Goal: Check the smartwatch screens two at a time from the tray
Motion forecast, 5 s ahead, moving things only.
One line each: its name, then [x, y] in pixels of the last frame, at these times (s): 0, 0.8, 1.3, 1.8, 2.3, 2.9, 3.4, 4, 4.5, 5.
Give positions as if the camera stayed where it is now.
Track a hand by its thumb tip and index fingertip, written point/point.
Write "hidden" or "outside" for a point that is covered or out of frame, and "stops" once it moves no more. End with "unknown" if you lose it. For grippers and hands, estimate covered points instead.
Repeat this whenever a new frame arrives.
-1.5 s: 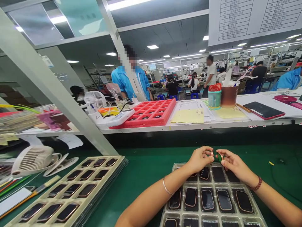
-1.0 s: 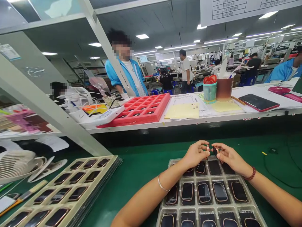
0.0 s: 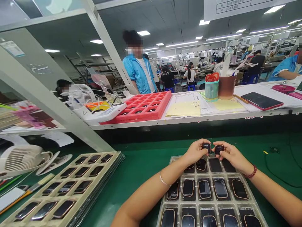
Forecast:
rose-gold smartwatch: [206, 148] [200, 164] [200, 164] [200, 164] [200, 164] [200, 164] [200, 164] [200, 164] [200, 164] hidden
rose-gold smartwatch: [219, 149] [214, 162] [210, 171] hidden hidden hidden hidden hidden hidden hidden
rose-gold smartwatch: [173, 189] [173, 189] [172, 191] [189, 170] [191, 161] [191, 168] [190, 167] [191, 167] [190, 170] [191, 166]
rose-gold smartwatch: [188, 187] [188, 187] [191, 184] [202, 167] [201, 166] [204, 170] [203, 169] [204, 169] [202, 171] [204, 168]
left hand: [209, 152]/[211, 143] [188, 184]/[191, 183] [175, 198]/[174, 189] [184, 174]/[193, 159] [191, 169]/[193, 156] [190, 165]/[194, 163] [192, 169]/[194, 163] [190, 170]/[194, 163] [192, 169]/[195, 166] [188, 168]/[194, 162]
right hand: [217, 152]/[213, 144] [208, 183]/[204, 181] [189, 185]/[191, 182] [203, 171]/[197, 160] [201, 169]/[196, 159] [202, 167]/[197, 167] [200, 171]/[196, 166] [199, 171]/[197, 167] [199, 167]/[197, 168] [199, 172]/[196, 166]

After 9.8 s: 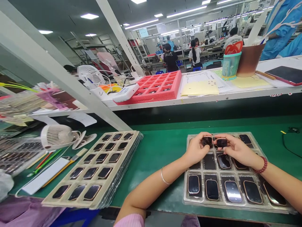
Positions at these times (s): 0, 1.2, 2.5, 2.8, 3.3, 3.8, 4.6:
rose-gold smartwatch: [207, 141] [208, 141] [210, 142] [211, 142] [210, 142] [208, 140] [193, 158]
rose-gold smartwatch: [222, 143] [223, 143] [217, 142] [217, 142] [217, 143] [219, 141] [210, 155]
left hand: [209, 147]/[211, 137] [207, 146]/[213, 137] [214, 148]/[212, 135] [214, 147]/[212, 136] [215, 148]/[212, 138] [212, 146]/[212, 136] [197, 154]/[198, 156]
right hand: [221, 148]/[214, 138] [221, 145]/[215, 138] [221, 145]/[216, 137] [220, 145]/[215, 137] [220, 145]/[215, 137] [222, 144]/[215, 136] [210, 154]/[208, 155]

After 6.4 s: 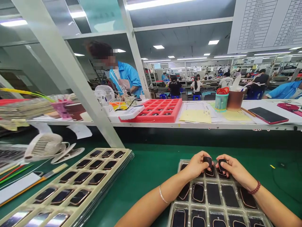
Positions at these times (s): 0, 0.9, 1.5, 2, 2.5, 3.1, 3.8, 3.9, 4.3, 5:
rose-gold smartwatch: [222, 165] [218, 160] [223, 164] stops
left hand: [211, 165]/[211, 159] [210, 160]/[211, 152] [210, 159]/[213, 159] [212, 164]/[213, 159] [210, 165]/[213, 160] [211, 161]/[213, 160] [209, 166]/[211, 158] [210, 166]/[212, 160] [211, 159]/[213, 159] [213, 167]/[214, 159]
right hand: [219, 162]/[217, 160] [220, 160]/[214, 154] [221, 159]/[217, 161] [219, 164]/[215, 163] [219, 164]/[216, 162] [220, 161]/[216, 163] [221, 169]/[215, 163] [221, 169]/[215, 162] [221, 162]/[215, 163] [221, 168]/[215, 162]

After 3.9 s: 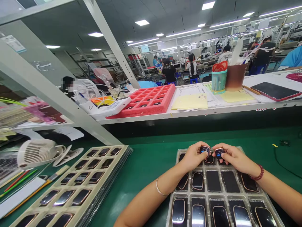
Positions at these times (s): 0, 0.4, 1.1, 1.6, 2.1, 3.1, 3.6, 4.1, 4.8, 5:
left hand: [208, 155]/[210, 149] [209, 149]/[211, 148] [211, 157]/[212, 148] [211, 152]/[212, 151] [210, 152]/[212, 151] [207, 155]/[210, 147] stops
right hand: [220, 157]/[213, 151] [220, 151]/[214, 152] [220, 157]/[214, 151] [219, 153]/[214, 153] [218, 154]/[214, 153] [220, 156]/[214, 149] [220, 158]/[213, 148] stops

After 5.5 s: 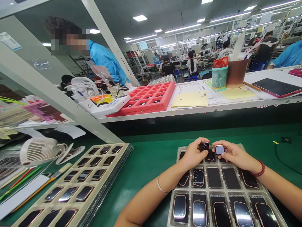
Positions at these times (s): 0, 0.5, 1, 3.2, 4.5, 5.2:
rose-gold smartwatch: [204, 146] [205, 146] [205, 145] [210, 149] [213, 163] [215, 177]
rose-gold smartwatch: [219, 149] [220, 149] [219, 149] hidden [227, 163] [231, 175]
left hand: [208, 152]/[210, 143] [208, 150]/[210, 143] [206, 153]/[209, 141] [215, 160]/[213, 144] [216, 163]/[217, 164] [219, 184]/[216, 172]

